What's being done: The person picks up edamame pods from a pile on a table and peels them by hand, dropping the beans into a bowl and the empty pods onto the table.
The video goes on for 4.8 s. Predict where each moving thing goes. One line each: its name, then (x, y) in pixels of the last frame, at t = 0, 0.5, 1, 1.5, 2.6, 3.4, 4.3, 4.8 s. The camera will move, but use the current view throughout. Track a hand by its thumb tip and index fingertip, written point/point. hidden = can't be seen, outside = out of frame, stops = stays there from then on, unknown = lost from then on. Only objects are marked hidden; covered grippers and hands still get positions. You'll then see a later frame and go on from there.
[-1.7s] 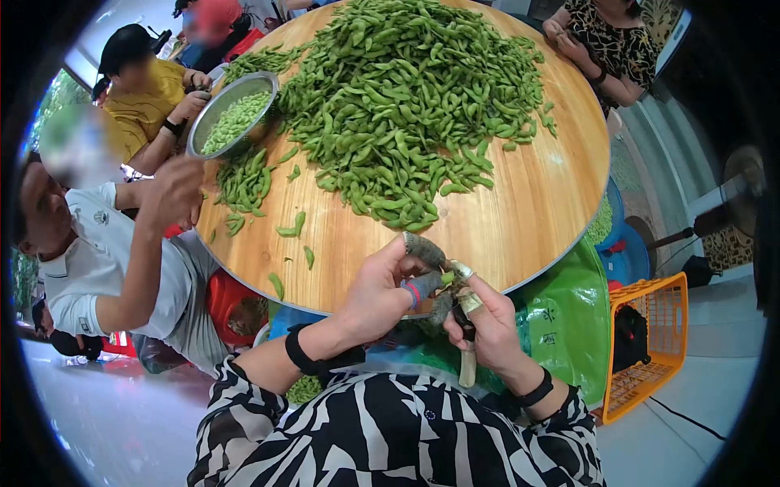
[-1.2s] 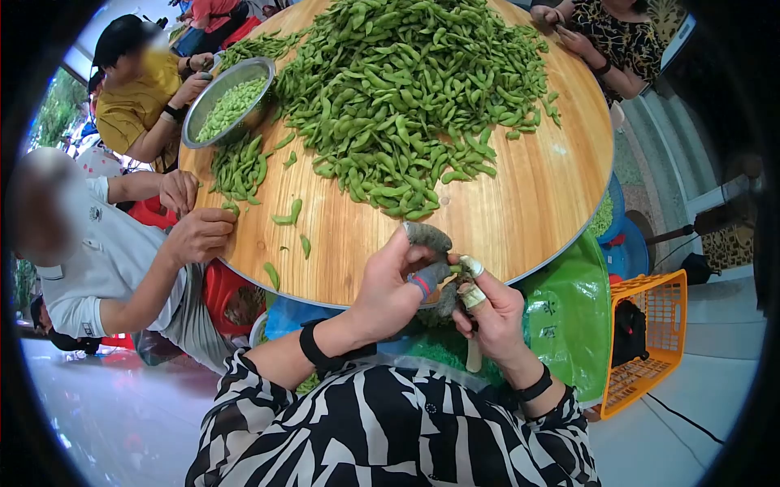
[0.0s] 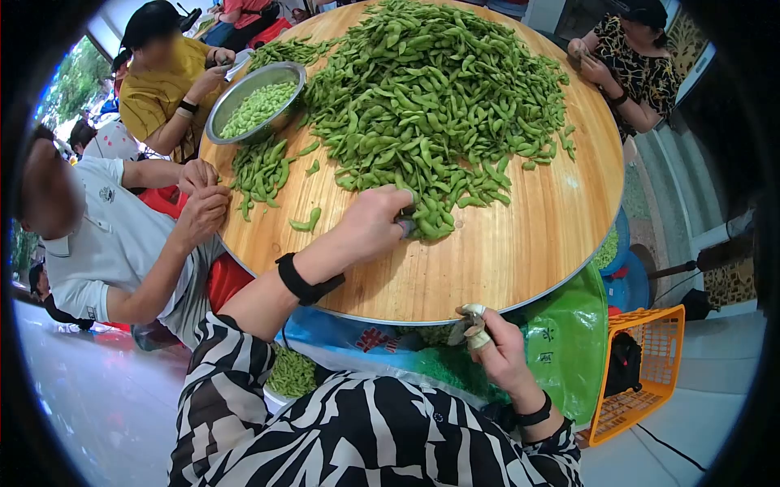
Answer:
small knife with pale handle: (475, 340) (471, 353) (472, 355) (485, 359) (490, 339) (486, 347) (478, 347) (479, 349)
handful of green edamame pods: (408, 217) (466, 280) (468, 283) (472, 292) (469, 318) (472, 318) (472, 314) (465, 312)
left hand: (403, 222)/(406, 209) (455, 283)/(458, 269) (461, 283)/(457, 260) (465, 296)/(467, 277) (464, 306)/(467, 312) (468, 327)/(476, 307) (464, 327)/(472, 313) (461, 307)/(465, 293)
right hand: (471, 334)/(463, 311) (478, 304)/(464, 274) (480, 305)/(467, 273) (488, 306)/(467, 284) (477, 325)/(481, 315) (483, 316)/(482, 313) (481, 322)/(477, 306) (476, 317)/(477, 303)

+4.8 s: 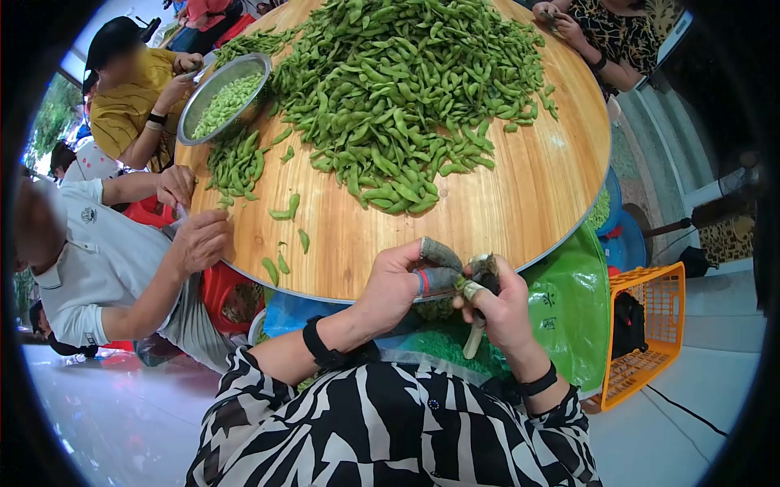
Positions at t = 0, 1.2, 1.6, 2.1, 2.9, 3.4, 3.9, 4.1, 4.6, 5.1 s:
small knife with pale handle: (478, 321) (485, 325) (480, 336) (476, 340) (488, 329) (479, 318) (466, 270) (506, 285) (481, 306) (481, 322)
handful of green edamame pods: (458, 284) (441, 258) (457, 264) (459, 268) (464, 289) (439, 311) hidden hidden hidden hidden
handful of green edamame pods: hidden hidden hidden hidden hidden hidden hidden hidden (387, 189) (458, 246)
left hand: (453, 278)/(456, 263) (444, 243)/(446, 231) (448, 272)/(451, 248) (452, 272)/(447, 243) (453, 285)/(458, 259) (423, 308)/(436, 282) (331, 259)/(327, 247) (407, 211)/(401, 192) (381, 202)/(378, 184) (440, 254)/(447, 239)
right hand: (471, 287)/(470, 272) (471, 300)/(469, 286) (480, 285)/(464, 260) (475, 286)/(452, 258) (468, 304)/(462, 276) (465, 323)/(463, 302) (464, 273)/(470, 265) (457, 271)/(464, 263) (465, 313)/(469, 293) (479, 269)/(460, 237)

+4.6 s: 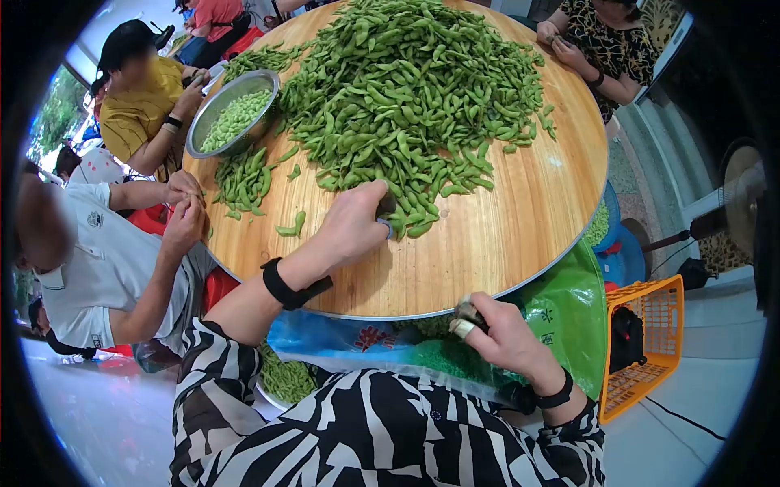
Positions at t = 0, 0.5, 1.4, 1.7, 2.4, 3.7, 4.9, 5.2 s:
small knife with pale handle: (479, 323) (478, 338) (474, 353) (469, 353) (456, 345) (463, 351) (455, 334) (452, 337)
handful of green edamame pods: (390, 209) (457, 266) (454, 291) (446, 281) (435, 276) (434, 280) (420, 302) (419, 308)
left hand: (384, 222)/(381, 205) (440, 273)/(446, 259) (435, 292)/(436, 275) (434, 295)/(438, 274) (429, 278)/(440, 271) (425, 293)/(430, 277) (424, 286)/(430, 281) (423, 291)/(427, 283)
right hand: (464, 329)/(467, 310) (476, 287)/(459, 257) (474, 300)/(445, 283) (467, 287)/(442, 273) (450, 292)/(435, 268) (455, 285)/(428, 271) (441, 298)/(435, 297) (441, 296)/(435, 294)

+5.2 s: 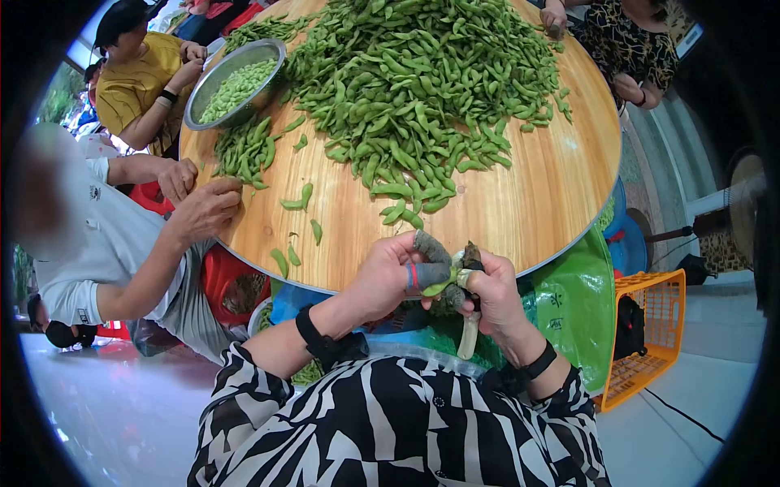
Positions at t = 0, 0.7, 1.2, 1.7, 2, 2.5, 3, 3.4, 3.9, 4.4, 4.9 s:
small knife with pale handle: (472, 319) (473, 315) (472, 313) (476, 314) (480, 312) (479, 289) (482, 311) (477, 318) (489, 300) (493, 337) (486, 327)
handful of green edamame pods: (439, 287) (442, 282) (432, 286) (440, 288) (447, 285) (448, 279) (444, 287) (450, 282) (368, 247) hidden hidden
green edamame pod: hidden hidden hidden hidden hidden hidden hidden hidden hidden (383, 211) (356, 210)
left hand: (444, 270)/(447, 261) (435, 279)/(438, 269) (437, 269)/(441, 268) (440, 278)/(447, 268) (435, 281)/(437, 263) (439, 277)/(440, 257) (437, 283)/(443, 261) (440, 285)/(449, 269) (350, 260)/(363, 239) (383, 219)/(386, 206) (346, 211)/(353, 204)
right hand: (461, 275)/(455, 273) (455, 285)/(454, 283) (456, 286)/(454, 282) (458, 286)/(460, 281) (464, 286)/(462, 276) (455, 288)/(465, 279) (461, 286)/(458, 281) (463, 276)/(457, 278) (472, 310)/(467, 299) (506, 272)/(482, 272) (482, 278)/(459, 259)

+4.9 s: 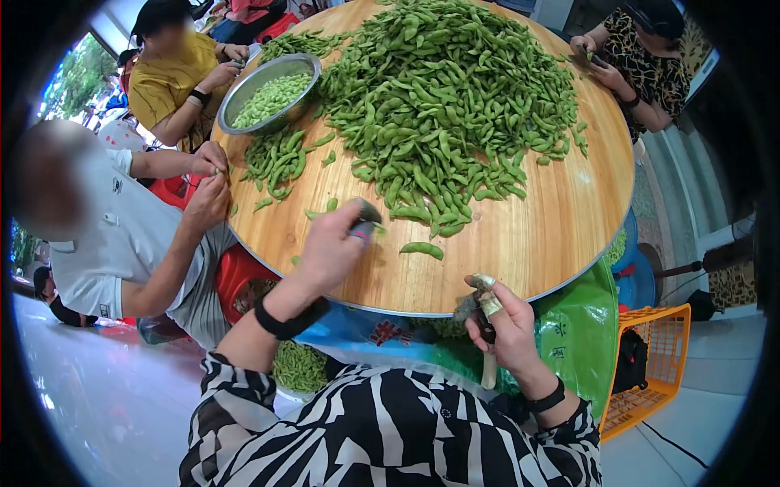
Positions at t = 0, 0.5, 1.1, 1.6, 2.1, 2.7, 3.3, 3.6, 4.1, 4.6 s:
small knife with pale handle: (489, 347) (486, 350) (487, 344) (486, 346) (484, 344) (487, 351) (490, 356) (492, 359) (492, 358) (507, 325)
green edamame pod: (378, 228) (329, 254) stops
green edamame pod: hidden hidden (419, 198) (346, 164) hidden hidden hidden hidden hidden hidden
green edamame pod: hidden hidden hidden (410, 213) (411, 217) (473, 273) (475, 284) (475, 295) (478, 283) (482, 297)
left hand: (368, 228)/(375, 222) (414, 263)/(418, 252) (410, 214)/(415, 202) (332, 182)/(335, 169) (386, 230)/(393, 218) (459, 279)/(468, 270) (459, 279)/(472, 277) (454, 284)/(472, 287) (459, 291)/(461, 287) (463, 287)/(461, 293)
right hand: (489, 300)/(469, 281) (483, 299)/(463, 284) (488, 291)/(468, 269) (484, 293)/(464, 278) (481, 294)/(463, 271) (500, 293)/(473, 267) (496, 299)/(472, 277) (496, 302)/(471, 283) (492, 300)/(471, 279) (486, 305)/(495, 287)

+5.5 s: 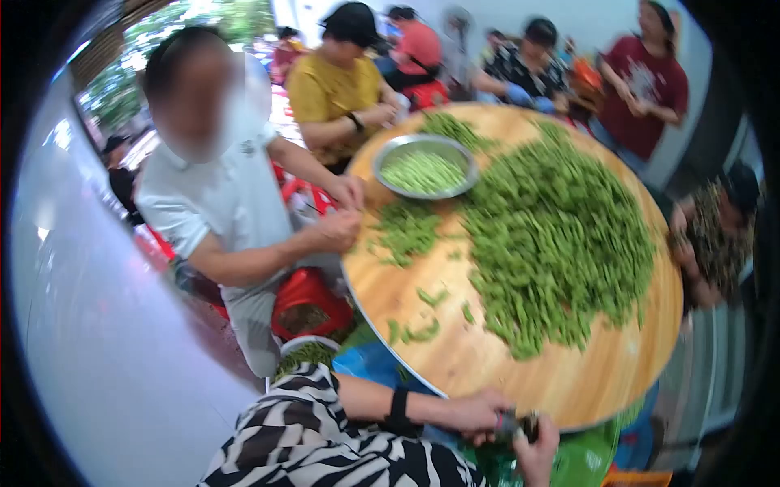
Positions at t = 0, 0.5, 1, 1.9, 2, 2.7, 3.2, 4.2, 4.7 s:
small knife with pale handle: (529, 430) hidden hidden (527, 464) (524, 462) (529, 454) (525, 457) (521, 467) (533, 462)
green edamame pod: hidden hidden hidden hidden (508, 333) (541, 392) (540, 400) (543, 409) (535, 409)

